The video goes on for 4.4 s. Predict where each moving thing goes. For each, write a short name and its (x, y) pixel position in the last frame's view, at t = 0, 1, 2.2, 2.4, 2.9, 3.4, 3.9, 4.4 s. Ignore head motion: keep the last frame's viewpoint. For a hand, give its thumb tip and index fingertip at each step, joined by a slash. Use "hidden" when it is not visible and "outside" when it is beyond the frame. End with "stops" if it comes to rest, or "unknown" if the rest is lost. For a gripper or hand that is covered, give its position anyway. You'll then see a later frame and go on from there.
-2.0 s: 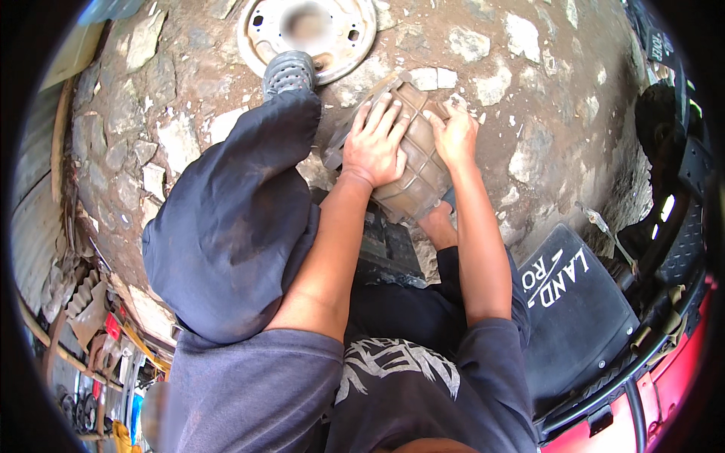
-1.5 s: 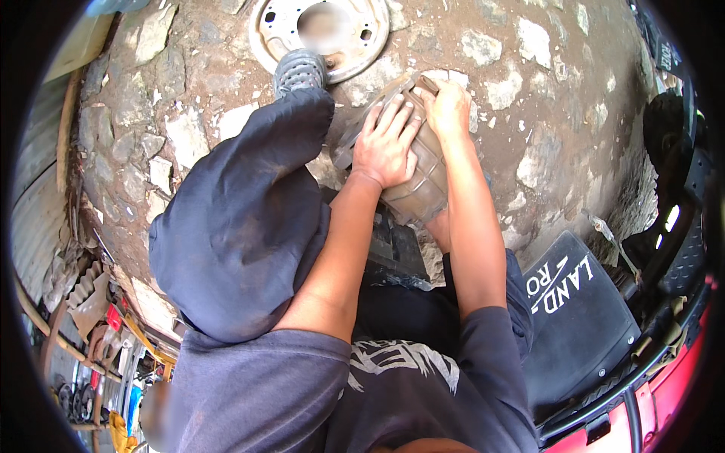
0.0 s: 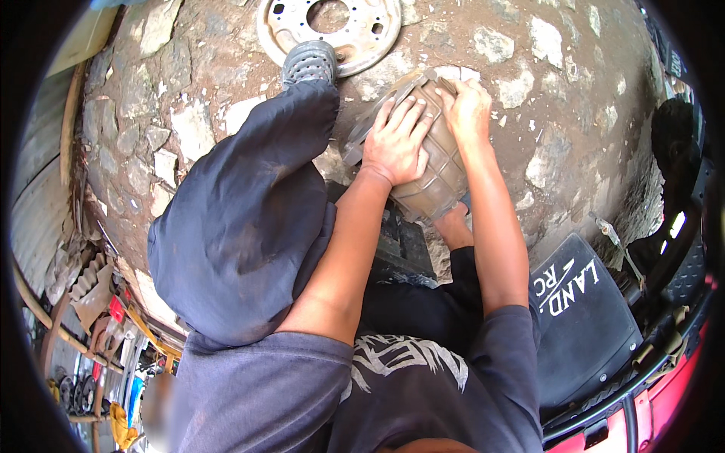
small brown piece of sandpaper: (445, 86) (443, 81) (446, 82) (445, 84) (441, 83) (441, 85) (441, 91) (446, 68)
right hand: (437, 91)/(448, 81) (433, 86)/(442, 76) (431, 87)/(445, 78) (430, 88)/(442, 76) (431, 90)/(441, 80) (432, 88)/(441, 78) (430, 92)/(442, 82) (425, 63)/(441, 64)

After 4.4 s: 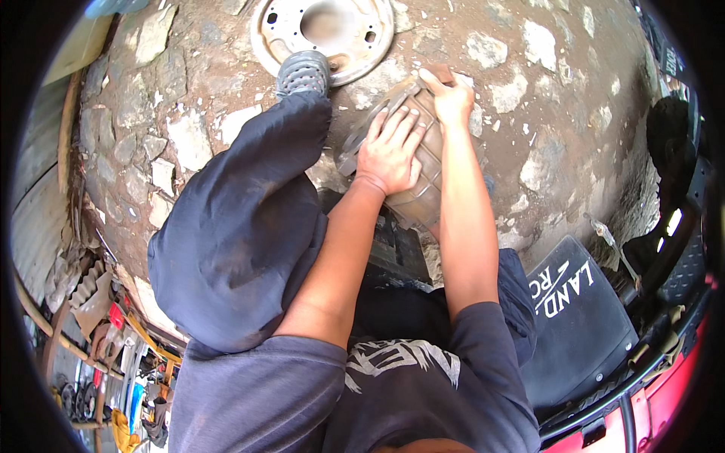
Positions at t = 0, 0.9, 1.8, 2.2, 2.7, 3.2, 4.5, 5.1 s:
right hand: (419, 70)/(435, 70) (416, 74)/(442, 78) (420, 75)/(439, 82) (423, 75)/(442, 83) (422, 69)/(443, 78) (421, 79)/(444, 83) (414, 73)/(434, 80) (413, 75)/(432, 82)

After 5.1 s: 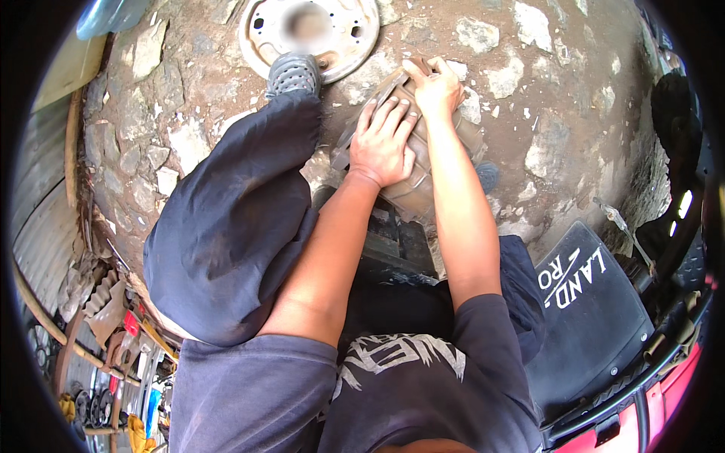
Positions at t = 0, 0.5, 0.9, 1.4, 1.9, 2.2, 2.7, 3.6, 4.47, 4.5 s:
small brown piece of sandpaper: (421, 68) (428, 75) (429, 76) (430, 67) (432, 62) (430, 69) (432, 65) (439, 67) (433, 75) (433, 74)
right hand: (404, 66)/(424, 72) (408, 69)/(428, 74) (411, 68)/(432, 74) (411, 64)/(432, 71) (411, 58)/(434, 64) (409, 65)/(433, 72) (411, 63)/(437, 68) (415, 62)/(441, 73) (404, 72)/(431, 66) (406, 72)/(433, 67)

